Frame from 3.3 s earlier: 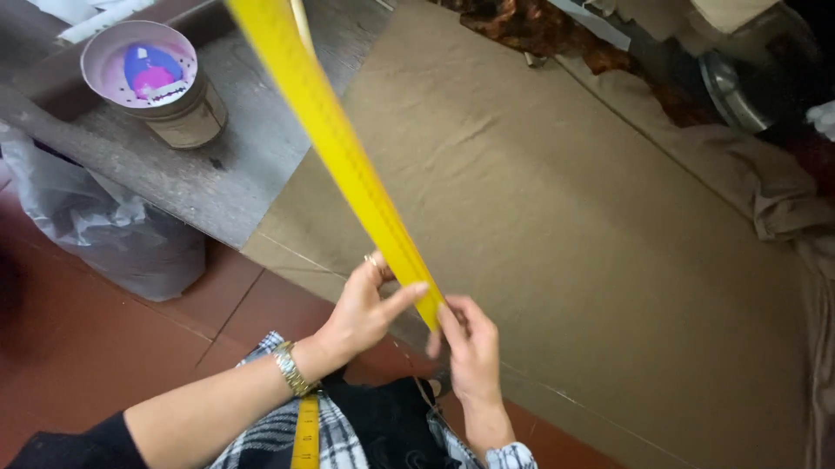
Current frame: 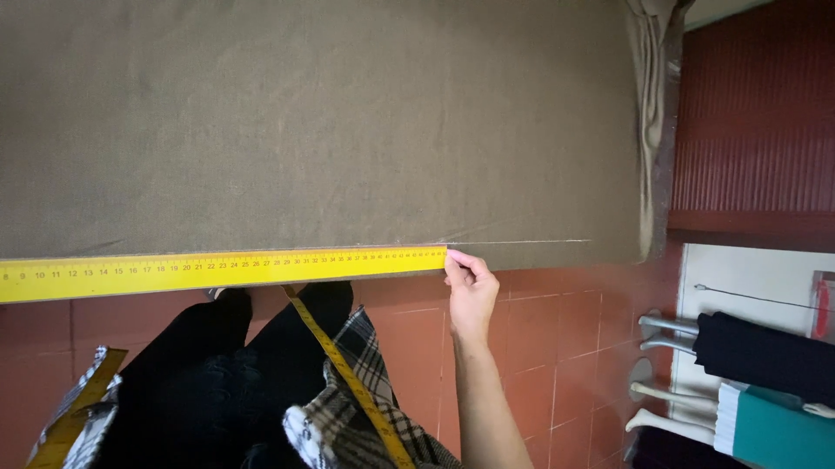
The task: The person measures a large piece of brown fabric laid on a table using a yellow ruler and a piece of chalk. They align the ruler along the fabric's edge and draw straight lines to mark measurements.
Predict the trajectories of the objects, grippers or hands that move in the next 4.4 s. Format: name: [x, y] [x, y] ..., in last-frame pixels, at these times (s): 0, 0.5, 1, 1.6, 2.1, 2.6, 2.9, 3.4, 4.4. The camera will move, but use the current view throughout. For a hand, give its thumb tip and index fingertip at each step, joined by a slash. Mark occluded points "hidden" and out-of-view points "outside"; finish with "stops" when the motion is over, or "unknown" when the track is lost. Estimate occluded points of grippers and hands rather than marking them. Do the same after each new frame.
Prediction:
yellow ruler: [209, 270] [204, 270] [192, 270] [210, 270] [210, 271] [140, 288] [136, 291] [185, 276] [192, 274]
right hand: [448, 259]/[451, 251] [446, 262]/[449, 253] [450, 261]/[452, 252] [317, 285]/[311, 277] [284, 277]/[273, 273] [124, 266]/[105, 264] [122, 263]/[106, 263] [190, 201]/[167, 196] [48, 169]/[42, 169]

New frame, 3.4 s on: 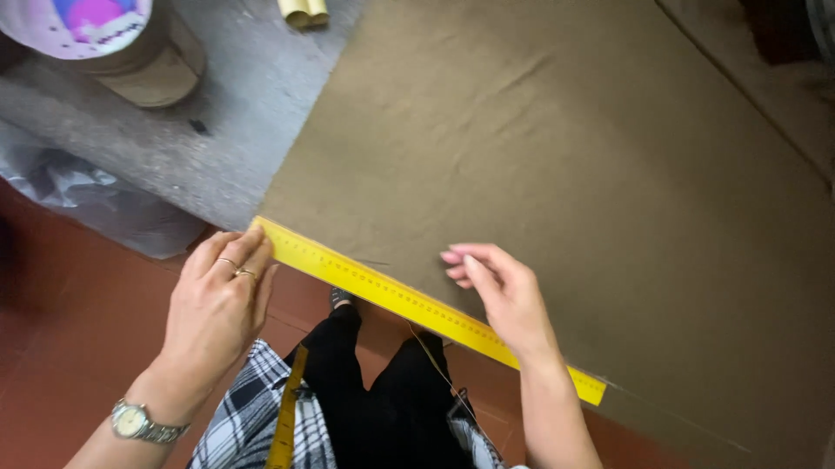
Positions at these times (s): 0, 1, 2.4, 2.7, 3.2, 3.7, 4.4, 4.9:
yellow ruler: [424, 310] [421, 308] [421, 307] [410, 305] [383, 293] stops
small white piece of chalk: hidden [404, 207] [454, 191] hidden hidden hidden hidden hidden
left hand: [278, 267]/[272, 245] [281, 276]/[272, 238] [288, 283]/[280, 243] [291, 296]/[295, 250] [267, 292]/[300, 240] [259, 289]/[288, 237] stops
right hand: [467, 262]/[449, 250] [404, 208]/[392, 203] [456, 195]/[442, 189] [540, 298]/[518, 293] [507, 390]/[498, 374] [501, 373]/[496, 359] [504, 371]/[499, 358] [505, 378]/[490, 372]

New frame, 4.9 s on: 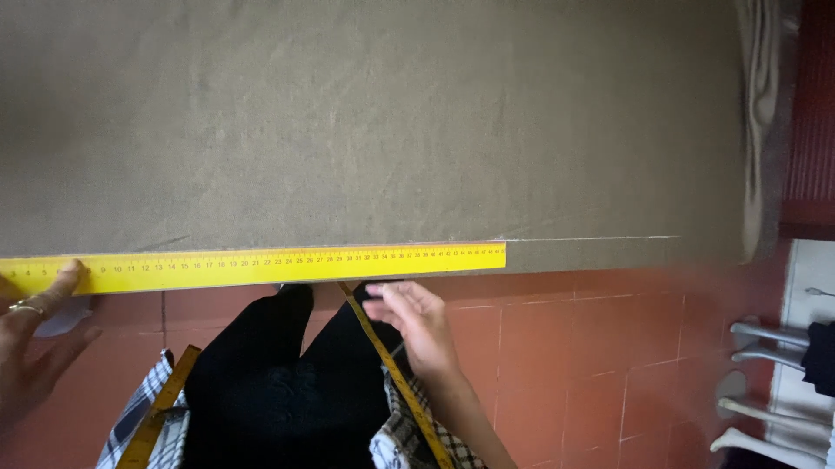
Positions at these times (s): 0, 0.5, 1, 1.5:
left hand: [86, 335]/[72, 264] [85, 326]/[65, 260] [92, 324]/[69, 255] [98, 320]/[74, 253]
right hand: [381, 293]/[372, 292] [403, 185]/[378, 186] [361, 215]/[343, 223] [352, 218]/[333, 229]

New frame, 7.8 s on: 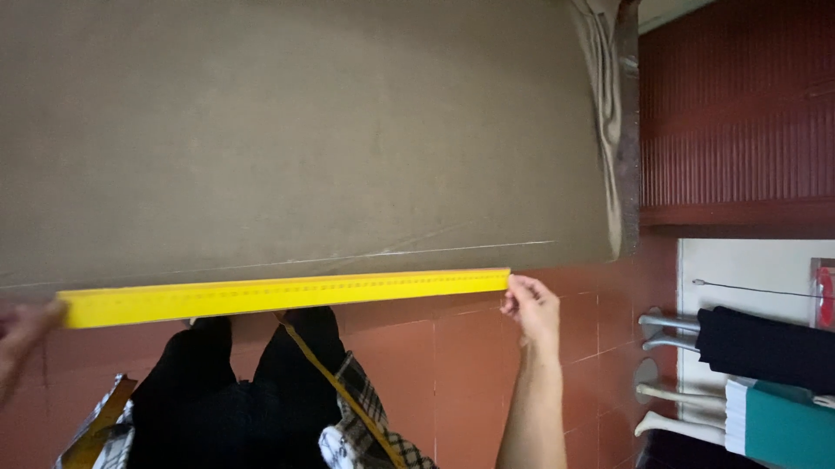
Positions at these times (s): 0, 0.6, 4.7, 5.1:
yellow ruler: [287, 294] [404, 274] [390, 271] [421, 267]
left hand: [70, 301]/[56, 336] [246, 289]/[229, 299] [221, 281]/[218, 302] [299, 289]/[299, 279]
right hand: [510, 283]/[508, 280] [561, 259]/[561, 260] [557, 252]/[561, 250] [556, 251]/[560, 251]

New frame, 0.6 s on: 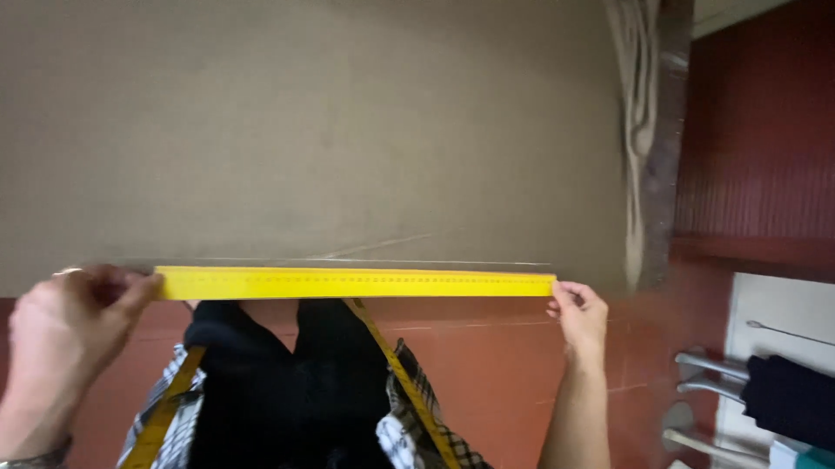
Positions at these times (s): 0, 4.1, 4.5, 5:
yellow ruler: [355, 283] [350, 276] [377, 277] [386, 276]
left hand: [157, 281]/[141, 290] [165, 266]/[159, 288] [205, 289]/[206, 278] [230, 320]/[216, 273]

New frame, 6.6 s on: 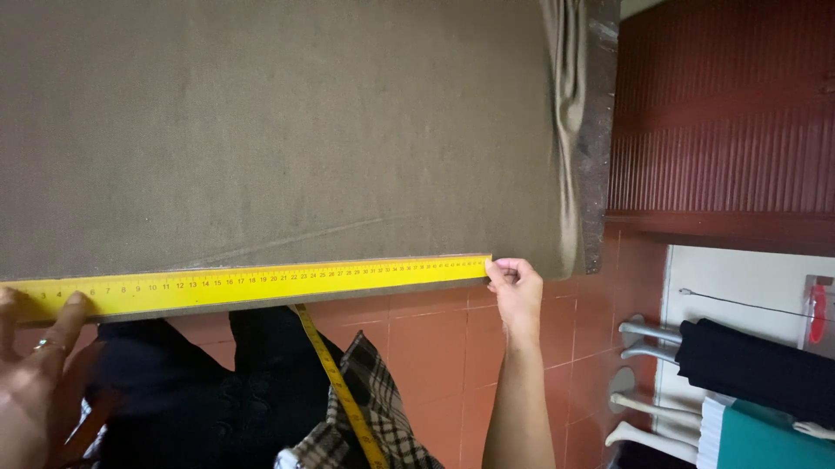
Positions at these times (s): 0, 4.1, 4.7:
yellow ruler: [241, 284] hidden outside

